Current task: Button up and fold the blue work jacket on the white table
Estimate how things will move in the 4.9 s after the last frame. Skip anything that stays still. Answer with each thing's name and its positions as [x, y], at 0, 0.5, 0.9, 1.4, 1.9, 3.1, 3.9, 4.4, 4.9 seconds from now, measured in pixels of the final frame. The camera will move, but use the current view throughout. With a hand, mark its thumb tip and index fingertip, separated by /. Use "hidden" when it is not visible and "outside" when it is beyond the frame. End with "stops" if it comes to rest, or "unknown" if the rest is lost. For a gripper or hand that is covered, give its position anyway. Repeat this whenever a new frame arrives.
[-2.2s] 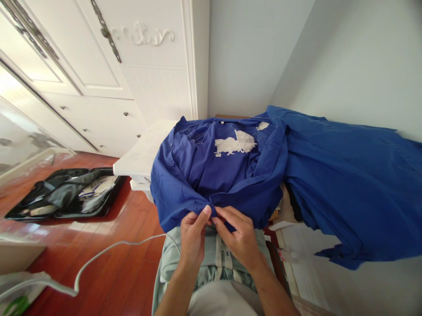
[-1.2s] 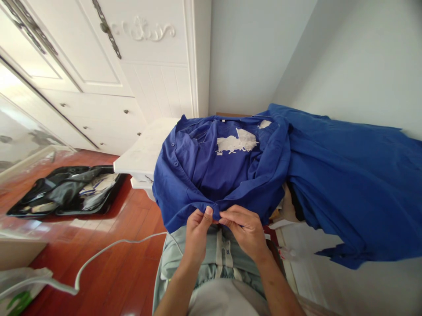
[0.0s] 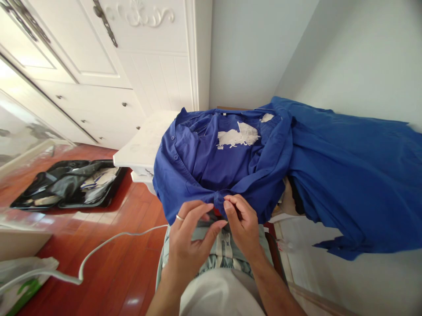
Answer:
left hand: [221, 222]/[215, 212] [217, 208]/[218, 203] [214, 208]/[217, 207] [214, 208]/[220, 204] [220, 210]/[221, 205] [216, 209]/[222, 204] [221, 210]/[225, 204] [220, 209]/[223, 203] [221, 210]/[226, 208]

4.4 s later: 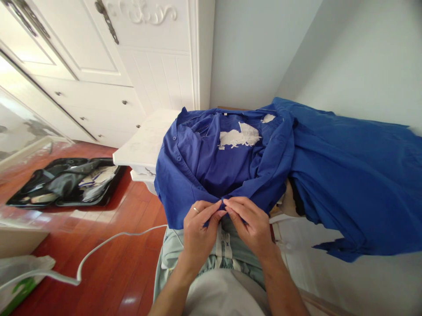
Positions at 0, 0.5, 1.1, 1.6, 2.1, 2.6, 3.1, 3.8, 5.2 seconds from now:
left hand: [222, 209]/[224, 203] [223, 210]/[227, 209] [227, 214]/[226, 202] [225, 218]/[227, 218] [211, 203]/[209, 208] [198, 194]/[178, 179] [196, 192]/[183, 182] [199, 195]/[189, 183] [212, 202]/[202, 190]
right hand: [231, 209]/[222, 202] [232, 207]/[227, 208] [232, 207]/[227, 207] [245, 204]/[242, 200] [236, 200]/[236, 202] [240, 204]/[238, 203] [237, 205]/[232, 200] [232, 205]/[239, 188] [223, 198]/[231, 181]

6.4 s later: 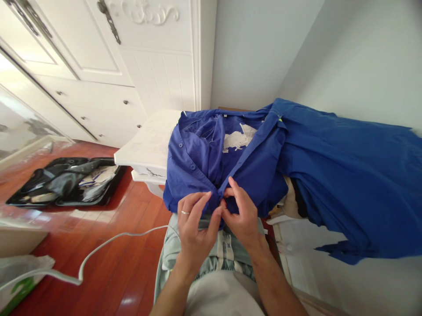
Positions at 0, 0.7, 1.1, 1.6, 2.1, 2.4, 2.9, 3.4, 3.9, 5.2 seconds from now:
left hand: [215, 208]/[212, 195] [212, 202]/[215, 200] [211, 200]/[213, 199] [213, 200]/[216, 199] [215, 201]/[218, 201] [215, 202]/[218, 200] [211, 201]/[214, 199] [211, 201]/[210, 196] [213, 202]/[211, 196] [212, 203]/[219, 200]
right hand: [226, 199]/[229, 177] [220, 201]/[217, 179] [218, 201]/[221, 181] [221, 199]/[220, 185] [220, 200]/[222, 187] [219, 196]/[223, 185] [221, 202]/[222, 190] [220, 205]/[218, 193] [223, 202]/[215, 196] [221, 203]/[218, 203]

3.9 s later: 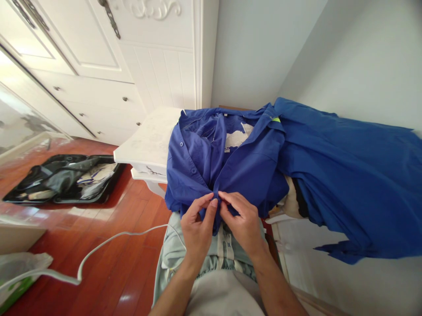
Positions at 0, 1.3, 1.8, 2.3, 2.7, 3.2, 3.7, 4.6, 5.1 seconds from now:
left hand: [215, 201]/[212, 194] [214, 202]/[220, 199] [212, 202]/[217, 202] [211, 201]/[214, 204] [212, 202]/[215, 206] stops
right hand: [224, 201]/[217, 195] [222, 202]/[219, 202] [223, 206]/[223, 209] [219, 204]/[214, 198] [218, 205]/[215, 200] [221, 204]/[213, 200] [223, 204]/[214, 202] [223, 206]/[217, 207] [221, 203]/[216, 205]

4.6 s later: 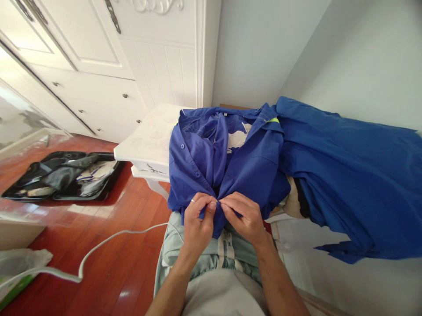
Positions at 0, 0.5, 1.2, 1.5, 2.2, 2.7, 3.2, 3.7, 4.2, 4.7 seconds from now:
blue work jacket with yellow stripes: [226, 165] [226, 165] [226, 166] [225, 166] [226, 167] [226, 168] [224, 166] [237, 164] [241, 166] [242, 166]
left hand: [214, 201]/[218, 208] [215, 199]/[217, 206] [216, 198]/[215, 208] [219, 204]/[214, 208] [215, 212]/[214, 215] [203, 196]/[203, 196] [192, 176]/[191, 177] [210, 156]/[210, 158] [237, 173]/[230, 168] [237, 175]/[238, 172]
right hand: [225, 205]/[218, 206] [222, 202]/[218, 204] [224, 203]/[218, 205] [227, 201]/[221, 201] [235, 210]/[228, 203] [234, 196]/[230, 188] [225, 177]/[231, 178] [244, 170]/[237, 173] [246, 174]/[235, 173] [249, 176]/[235, 170]

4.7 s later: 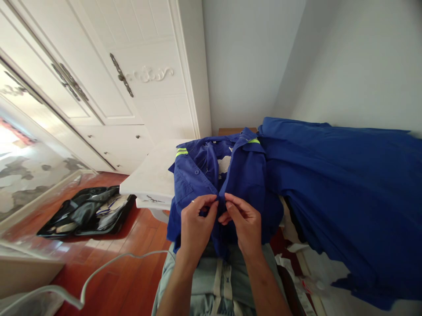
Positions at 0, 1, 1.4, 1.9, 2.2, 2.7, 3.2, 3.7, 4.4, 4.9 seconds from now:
blue work jacket with yellow stripes: [222, 191] [221, 191] [221, 191] [222, 190] [223, 190] [220, 191] [217, 191] [210, 192] stops
left hand: [215, 202]/[217, 198] [217, 200]/[214, 192] [216, 198]/[212, 192] [210, 200]/[215, 195] [212, 203]/[217, 196] [208, 203]/[212, 198] [208, 201]/[212, 196] [200, 197]/[202, 198] [205, 203]/[206, 193] [203, 203]/[203, 193]
right hand: [226, 202]/[221, 195] [219, 204]/[221, 186] [220, 204]/[216, 195] [222, 207]/[218, 199] [224, 206]/[219, 202] [218, 206]/[215, 205] [216, 204]/[218, 204] [205, 210]/[204, 200] [206, 200]/[204, 196] [206, 199]/[204, 199]

